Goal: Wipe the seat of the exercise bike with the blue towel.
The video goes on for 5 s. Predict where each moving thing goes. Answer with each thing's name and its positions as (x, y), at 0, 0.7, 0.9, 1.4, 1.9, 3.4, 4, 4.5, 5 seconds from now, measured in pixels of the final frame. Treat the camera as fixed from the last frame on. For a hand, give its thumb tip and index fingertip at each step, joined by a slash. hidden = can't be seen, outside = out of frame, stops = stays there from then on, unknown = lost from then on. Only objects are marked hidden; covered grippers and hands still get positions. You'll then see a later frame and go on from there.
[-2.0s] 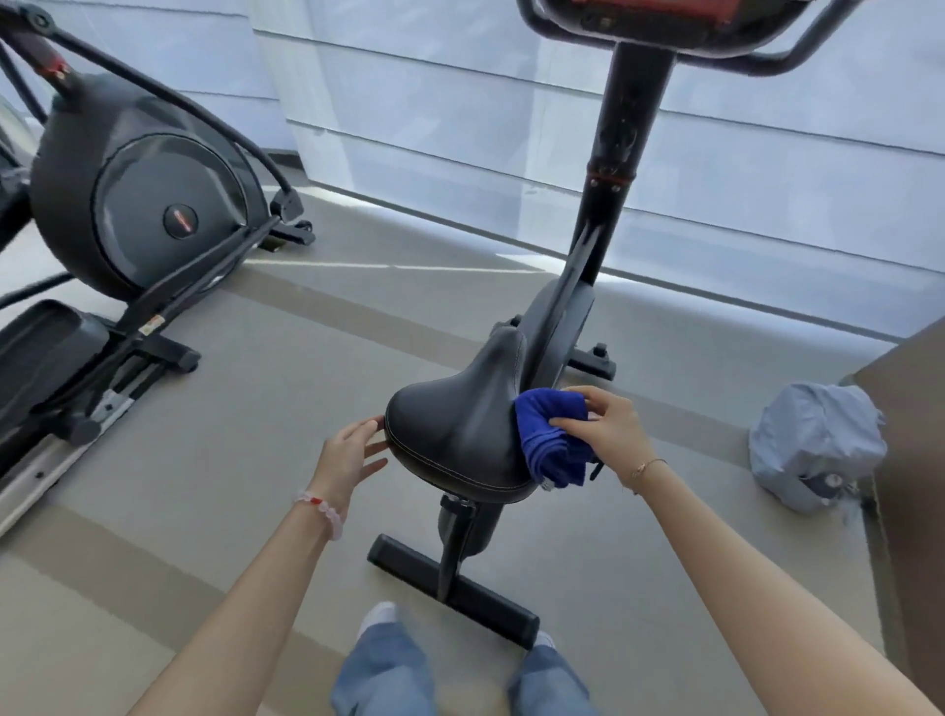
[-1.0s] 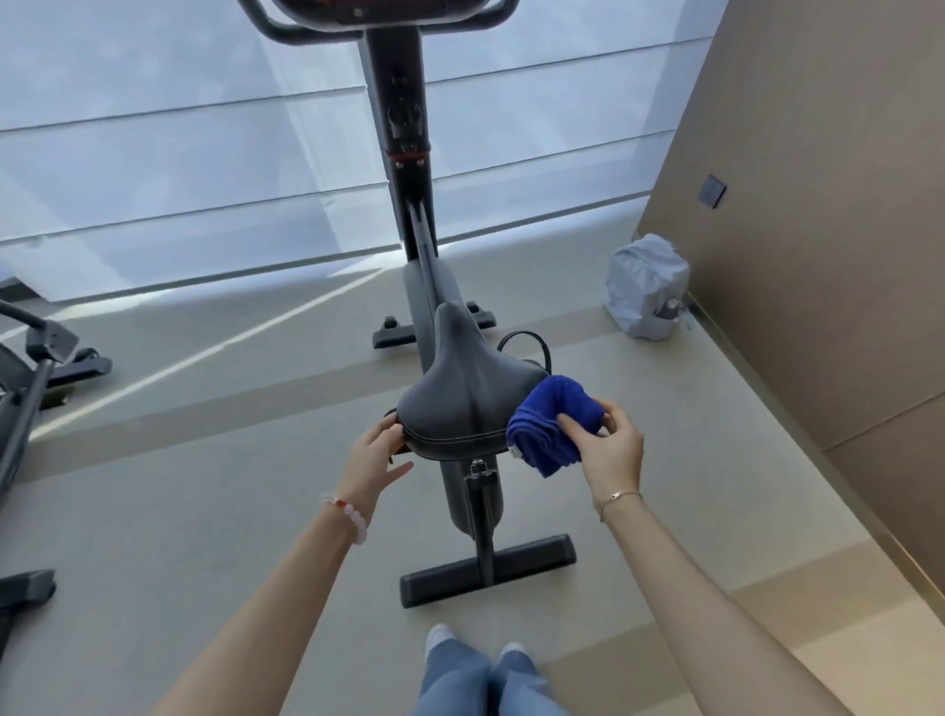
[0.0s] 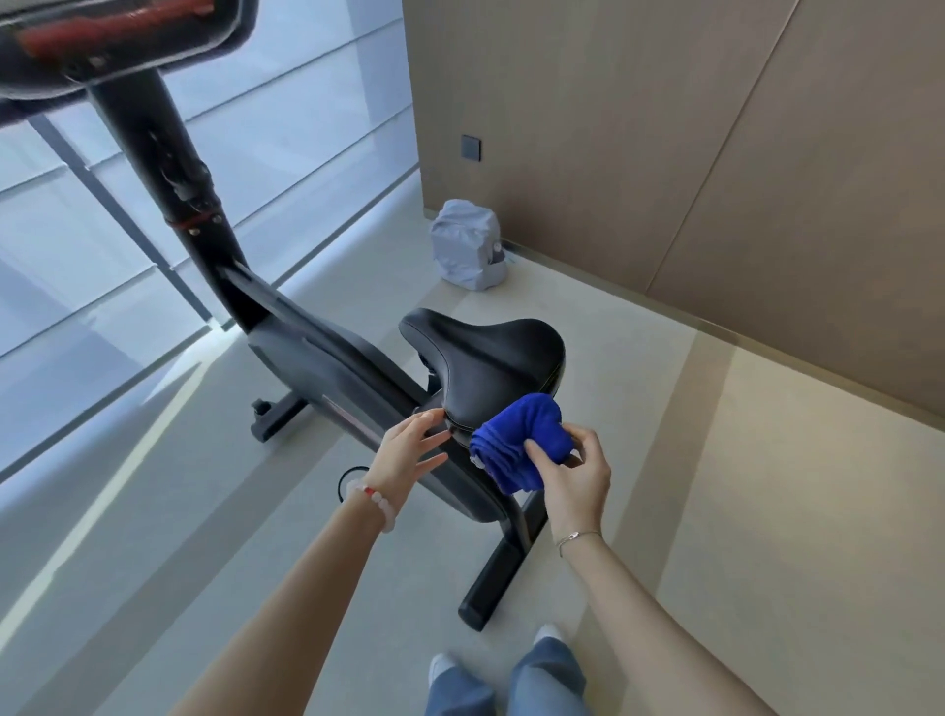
blue towel: (517, 441) (547, 381) (526, 360) (418, 318) (512, 350) (554, 361) (531, 300) (509, 216) (558, 168)
left hand: (441, 414)/(454, 413) (435, 413)/(451, 407) (434, 414)/(451, 407) (429, 414)/(449, 406) (426, 412)/(444, 406) (440, 403)/(451, 403) (396, 353)/(409, 344) (314, 246)/(294, 229) (373, 168)/(342, 160)
right hand: (527, 444)/(550, 432) (551, 377)/(553, 348) (530, 354)/(512, 332) (413, 304)/(393, 289) (515, 348)/(492, 331) (554, 355)/(547, 330) (534, 287)/(539, 252) (512, 199)/(525, 152) (561, 152)/(579, 92)

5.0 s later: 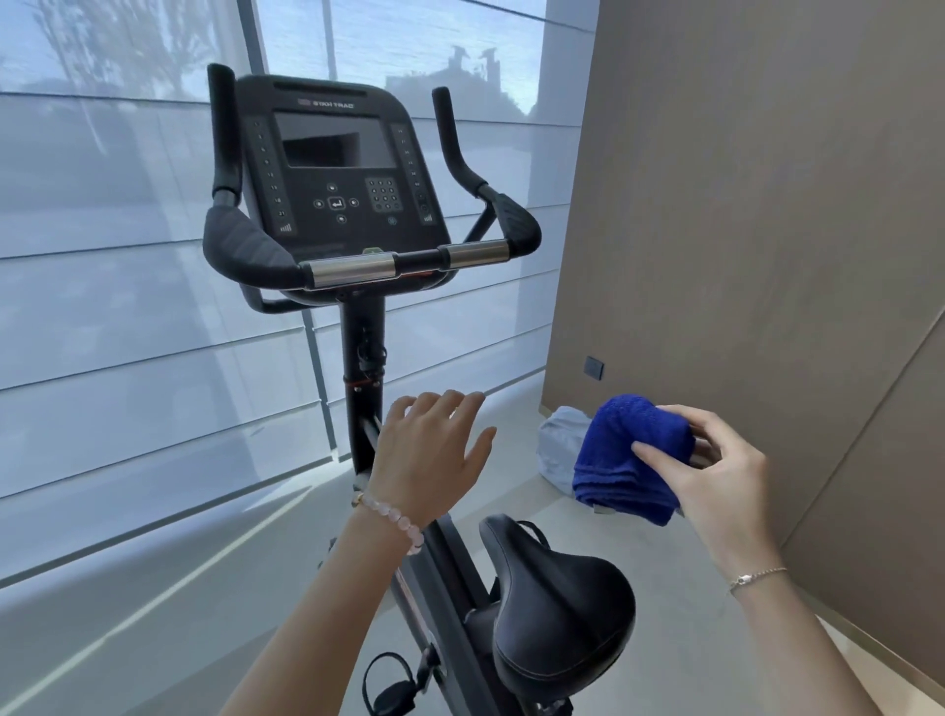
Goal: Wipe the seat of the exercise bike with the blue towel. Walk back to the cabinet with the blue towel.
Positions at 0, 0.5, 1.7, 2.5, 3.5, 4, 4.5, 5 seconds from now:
blue towel: (629, 458) (736, 467) hidden hidden hidden hidden hidden hidden
left hand: (489, 426)/(472, 409) (596, 415)/(587, 396) outside unknown
right hand: (634, 446)/(652, 412) (743, 457)/(765, 427) unknown

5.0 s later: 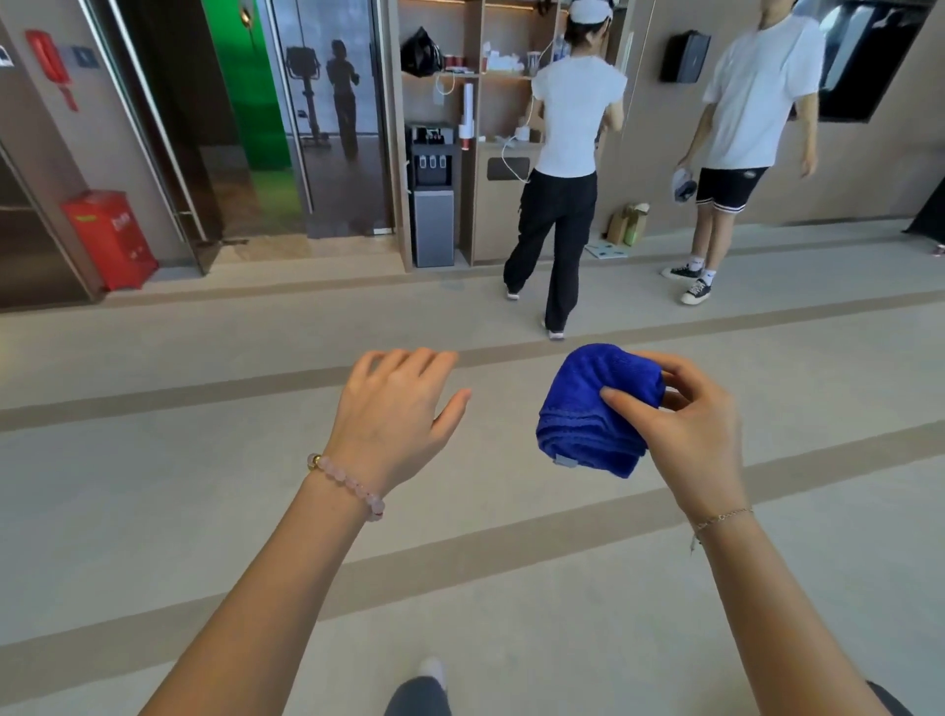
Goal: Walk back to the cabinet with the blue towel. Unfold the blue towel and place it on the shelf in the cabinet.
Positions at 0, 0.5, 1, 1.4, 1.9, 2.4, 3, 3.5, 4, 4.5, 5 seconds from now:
blue towel: (596, 409) (529, 261) (545, 218) (563, 187) (564, 168) (566, 149) (576, 130) (567, 124) (550, 115) (535, 107) (525, 105)
left hand: (464, 386)/(446, 374) (446, 241)/(437, 243) (481, 212)/(473, 214) (514, 180)/(505, 184) (524, 158)/(518, 161) (535, 145)/(531, 147) (552, 127)/(547, 127) (547, 117)/(543, 118) (530, 112)/(526, 114) (521, 105)/(517, 106) (522, 100)/(517, 98)
right hand: (606, 388)/(624, 358) (536, 251)/(547, 233) (549, 209)/(558, 196) (567, 181)/(574, 169) (567, 162)/(573, 154) (568, 146)/(573, 139) (577, 128)/(581, 120) (568, 121)/(571, 116) (551, 113)/(553, 107) (536, 105)/(537, 100) (525, 102)/(526, 99)

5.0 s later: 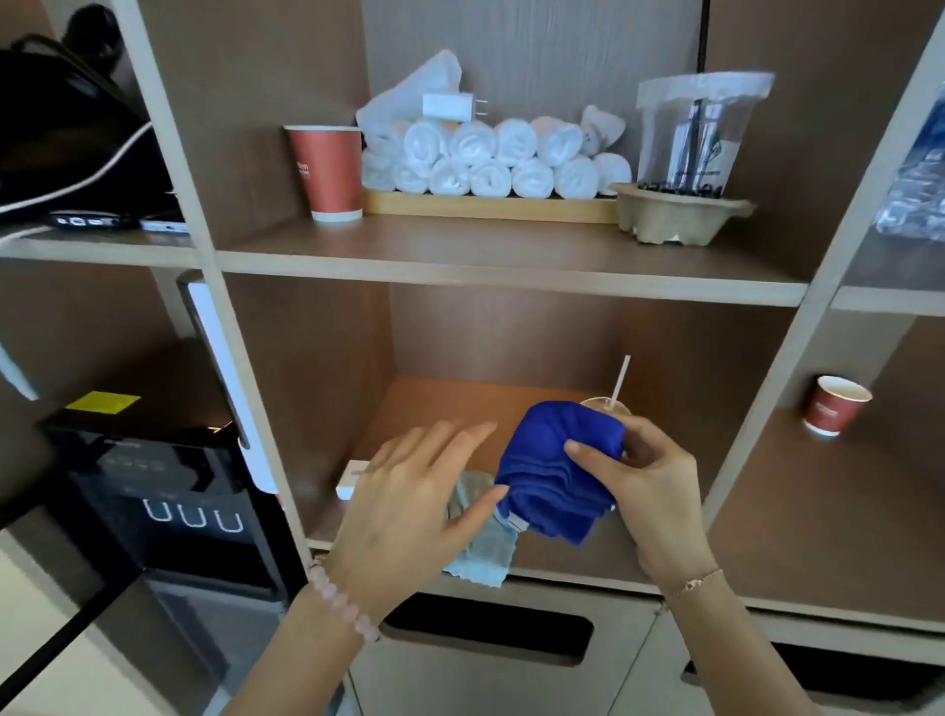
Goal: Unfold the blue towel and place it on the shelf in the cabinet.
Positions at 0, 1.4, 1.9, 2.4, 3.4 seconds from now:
blue towel: (558, 469) (439, 456) (465, 433) (464, 355) (490, 235)
left hand: (505, 477)/(490, 427) (432, 374)/(438, 387) (413, 456)/(433, 399) (368, 302)/(368, 290) (435, 179)/(439, 176)
right hand: (566, 445)/(581, 418) (482, 408)/(480, 384) (494, 351)/(485, 342) (538, 272)/(536, 261) (537, 194)/(544, 190)

